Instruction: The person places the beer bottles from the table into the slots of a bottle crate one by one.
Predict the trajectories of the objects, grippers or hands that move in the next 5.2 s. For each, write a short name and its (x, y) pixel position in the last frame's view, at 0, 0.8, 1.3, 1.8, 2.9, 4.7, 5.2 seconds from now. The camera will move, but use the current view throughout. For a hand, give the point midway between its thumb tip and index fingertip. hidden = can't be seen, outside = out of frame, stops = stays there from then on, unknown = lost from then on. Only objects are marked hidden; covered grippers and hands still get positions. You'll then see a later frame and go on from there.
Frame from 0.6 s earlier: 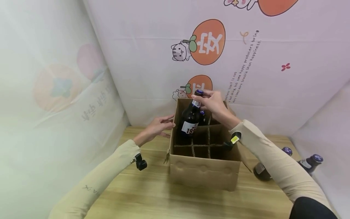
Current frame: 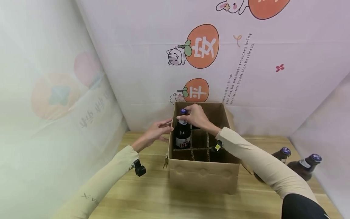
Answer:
brown beer bottle with blue cap: (183, 131) (180, 139) stops
brown beer bottle with blue cap: (273, 163) (273, 163) (273, 163) (273, 163) (273, 163) hidden (251, 146)
right hand: (184, 119) (181, 134) (184, 129) (186, 127) (214, 120) unknown

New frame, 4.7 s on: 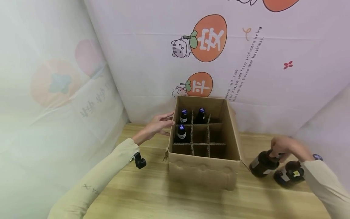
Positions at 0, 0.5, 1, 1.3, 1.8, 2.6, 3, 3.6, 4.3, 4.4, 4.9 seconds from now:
brown beer bottle with blue cap: hidden (254, 145) (253, 143) (253, 143) (252, 144) (250, 138) (253, 134) (257, 122) (259, 105) (258, 103) (248, 97)

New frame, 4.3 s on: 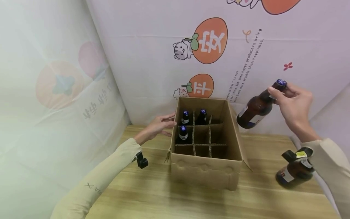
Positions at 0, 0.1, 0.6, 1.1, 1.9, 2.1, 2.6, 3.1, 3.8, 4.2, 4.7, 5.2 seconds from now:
brown beer bottle with blue cap: (259, 106) (258, 104) (249, 98) (226, 104) (204, 122) (204, 124) (203, 129) (202, 135) stops
right hand: (274, 86) (274, 83) (264, 74) (236, 82) (206, 103) (207, 107) (208, 118) (206, 128) (204, 126) (205, 125) (207, 119) (218, 116)

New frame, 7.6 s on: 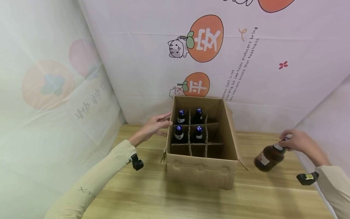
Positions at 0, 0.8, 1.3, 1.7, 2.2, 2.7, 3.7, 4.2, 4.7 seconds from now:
brown beer bottle with blue cap: hidden (257, 141) (255, 141) (254, 140) (252, 140) (253, 137) (257, 125) (261, 110) (254, 100)

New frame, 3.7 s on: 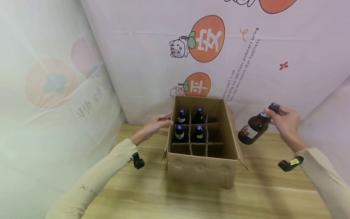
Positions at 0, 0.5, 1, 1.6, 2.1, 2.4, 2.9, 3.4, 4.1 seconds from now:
brown beer bottle with blue cap: (257, 125) (262, 110) (255, 101) (225, 119) (204, 133) (204, 135) (205, 135) (211, 134) (201, 145)
right hand: (270, 108) (279, 93) (275, 82) (237, 96) (210, 113) (210, 119) (214, 119) (222, 119) (204, 141)

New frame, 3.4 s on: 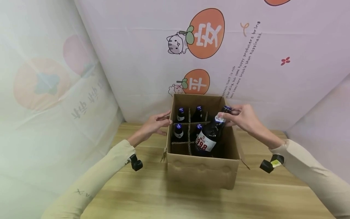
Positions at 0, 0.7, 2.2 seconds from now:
brown beer bottle with blue cap: (211, 134) (201, 145) (203, 153)
right hand: (222, 117) (204, 141) (197, 145)

